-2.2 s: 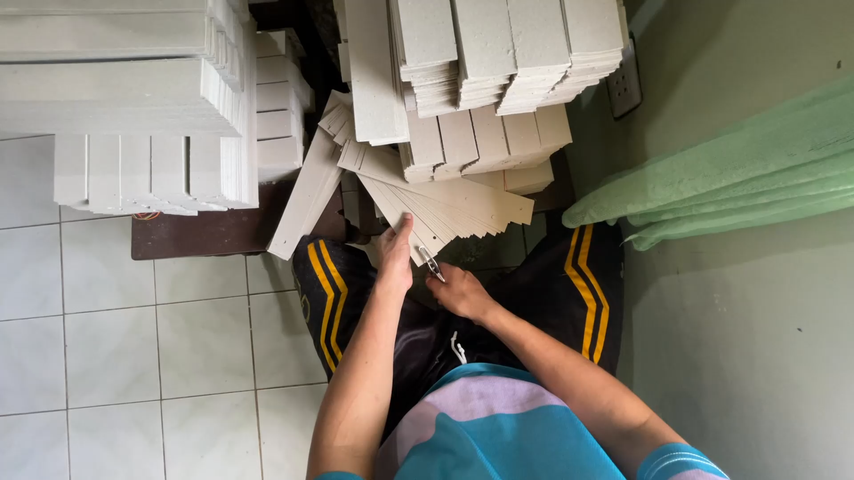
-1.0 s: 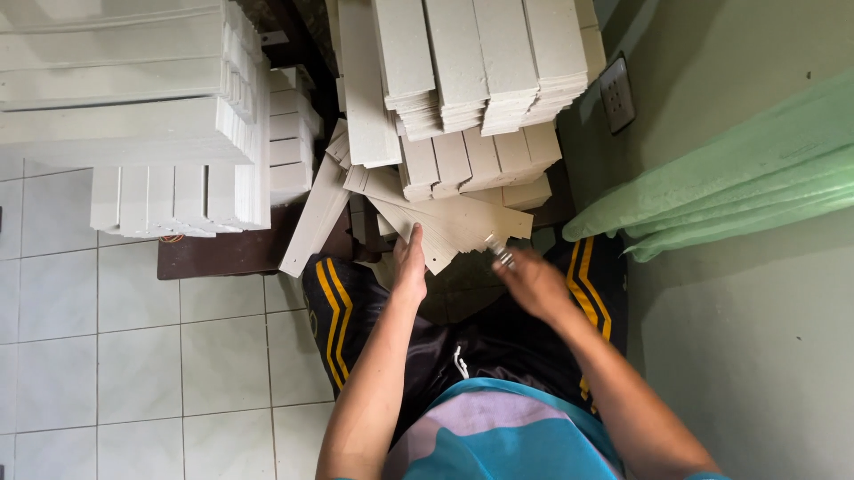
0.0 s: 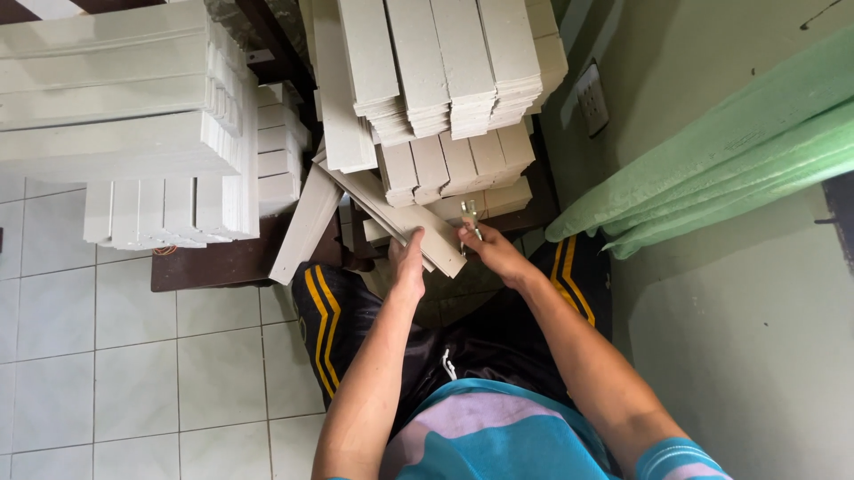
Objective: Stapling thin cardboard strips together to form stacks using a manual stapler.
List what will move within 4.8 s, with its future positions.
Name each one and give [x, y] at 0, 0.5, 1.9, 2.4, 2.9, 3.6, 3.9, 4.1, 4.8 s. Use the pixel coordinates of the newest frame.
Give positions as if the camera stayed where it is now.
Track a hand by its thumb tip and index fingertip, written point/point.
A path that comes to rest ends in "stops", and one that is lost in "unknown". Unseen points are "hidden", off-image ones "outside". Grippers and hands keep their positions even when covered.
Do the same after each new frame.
metal plier-style punch: [471, 221] [437, 255] [318, 220] [311, 212] [330, 203] [305, 219] [310, 219] [308, 225] [418, 269]
bundle of cardboard strips: [394, 217] [377, 221] [288, 223] [296, 192] [303, 206] [276, 216] [282, 217] [282, 219] [266, 234]
stack of punched cardboard strips: [306, 221] [306, 221] hidden [312, 197] [320, 211] [297, 225] [302, 225] [300, 227] hidden
left hand: [419, 234]/[403, 237] [407, 248]/[399, 247] [290, 244]/[296, 252] [287, 230]/[277, 226] [289, 224]/[279, 225] [264, 230]/[259, 248] [267, 246]/[261, 253] [262, 245]/[255, 255] [235, 197]/[235, 188]
right hand: [456, 226]/[452, 230] [425, 262]/[421, 268] [304, 228]/[307, 233] [296, 221]/[296, 224] [327, 208]/[327, 210] [290, 219]/[292, 222] [295, 221]/[295, 223] [295, 228]/[295, 231] [408, 277]/[406, 278]

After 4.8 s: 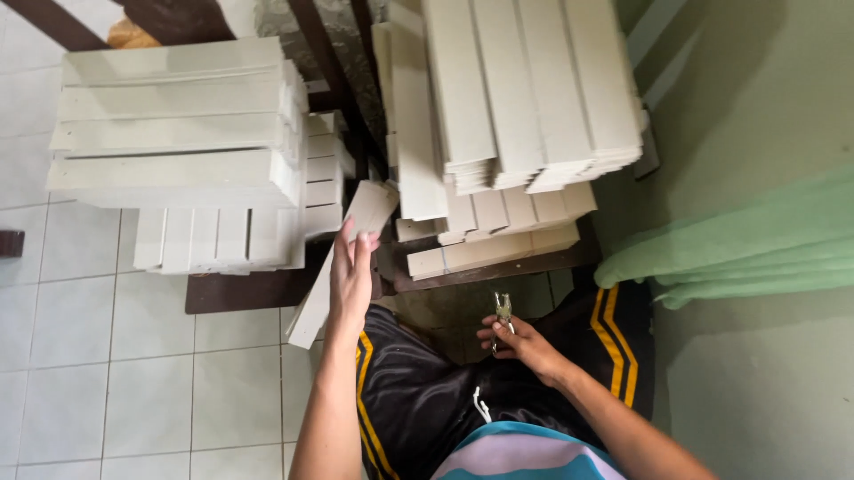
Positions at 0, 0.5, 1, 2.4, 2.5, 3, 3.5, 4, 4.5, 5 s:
metal plier-style punch: [503, 315] [510, 304] [502, 299] [524, 300] [530, 308] [538, 331] [560, 339] [579, 339] [573, 331] [561, 330]
bundle of cardboard strips: [415, 109] [373, 144] [383, 220] [480, 292] [477, 295] [471, 293] [486, 292] [491, 278] [490, 292] [468, 259]
left hand: [361, 234]/[348, 219] [382, 189]/[359, 178] [414, 323]/[392, 288] [503, 326]/[514, 327] [504, 326]/[517, 323] [501, 322]/[511, 323] [516, 315]/[523, 315] [520, 308]/[528, 301] [526, 332]/[523, 316] [506, 298]/[506, 286]
right hand: [496, 323]/[486, 321] [502, 312]/[494, 310] [494, 310]/[482, 305] [514, 310]/[505, 307] [519, 317]/[510, 312] [529, 339]/[519, 331] [548, 343]/[545, 351] [573, 345]/[564, 349] [567, 339]/[556, 339] [555, 339]/[547, 343]

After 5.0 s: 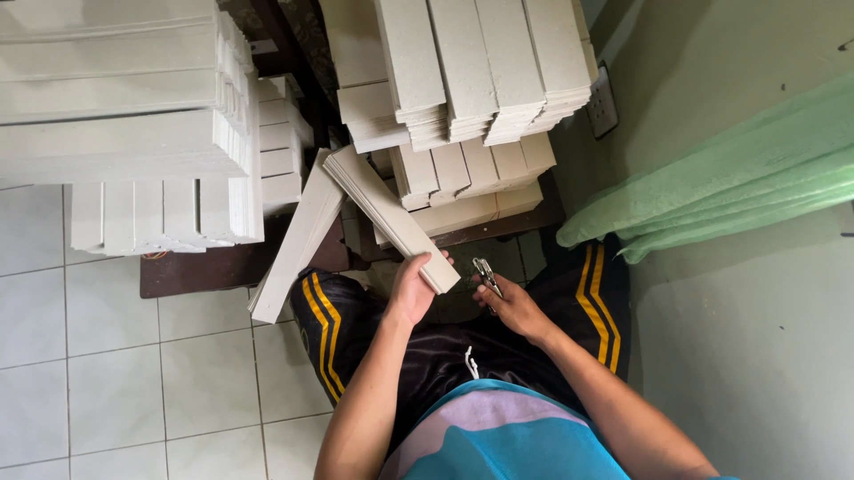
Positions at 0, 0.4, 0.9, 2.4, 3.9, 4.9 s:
metal plier-style punch: [486, 276] [495, 279] [490, 286] [472, 275] [463, 277] [478, 277]
right hand: [479, 285]/[475, 291] [489, 288]/[483, 291] [485, 299]/[484, 301] [470, 293]/[469, 287] [457, 301]/[461, 291] [478, 289]/[486, 292]

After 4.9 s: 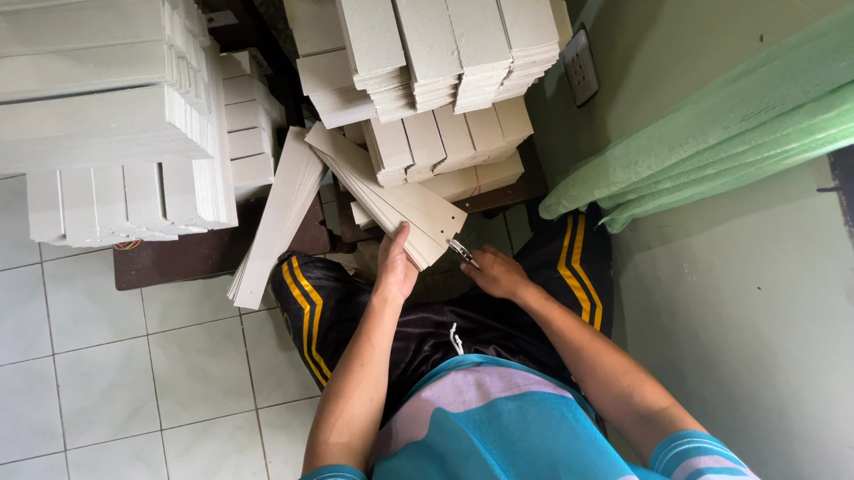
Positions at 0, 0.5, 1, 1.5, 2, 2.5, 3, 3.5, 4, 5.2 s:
metal plier-style punch: [462, 252] [460, 250] [463, 252] [451, 249] [453, 254] [445, 254] [448, 246] [449, 260] [440, 257] [450, 258]
right hand: [461, 264]/[471, 267] [460, 267]/[469, 271] [465, 269]/[472, 271] [454, 265]/[466, 271] [456, 270]/[468, 276] [437, 276]/[443, 271] [455, 263]/[463, 254] [449, 275]/[458, 278] [434, 279]/[439, 277] [449, 272]/[458, 273]

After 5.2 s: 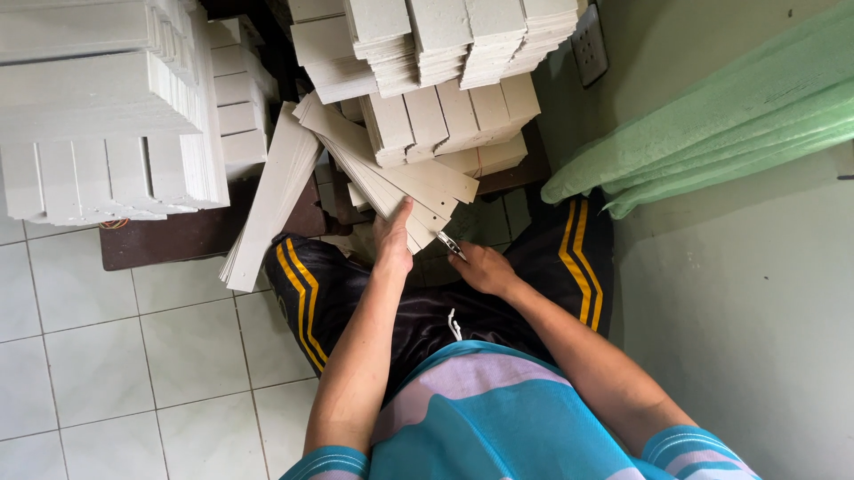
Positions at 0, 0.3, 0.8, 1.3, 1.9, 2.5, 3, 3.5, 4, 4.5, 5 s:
right hand: [449, 258]/[457, 259] [437, 257]/[444, 266] [435, 258]/[438, 254] [449, 251]/[453, 243] [453, 259]/[462, 261] [435, 256]/[449, 262] [437, 257]/[436, 251] [441, 251]/[457, 242] [446, 251]/[459, 253] [432, 258]/[441, 267] [437, 258]/[438, 253]

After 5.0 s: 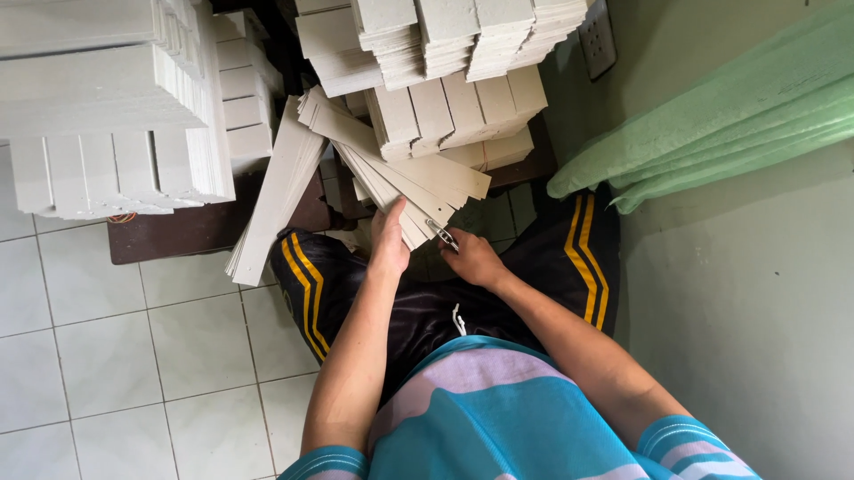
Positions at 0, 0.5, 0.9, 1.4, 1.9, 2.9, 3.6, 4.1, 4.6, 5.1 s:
right hand: [440, 253]/[441, 248] [449, 250]/[451, 242] [459, 248]/[456, 242] [451, 249]/[461, 254] [443, 251]/[451, 261] [445, 246]/[449, 248] [450, 251]/[461, 255] [440, 254]/[447, 262] [432, 255]/[432, 250] [437, 247]/[446, 244]

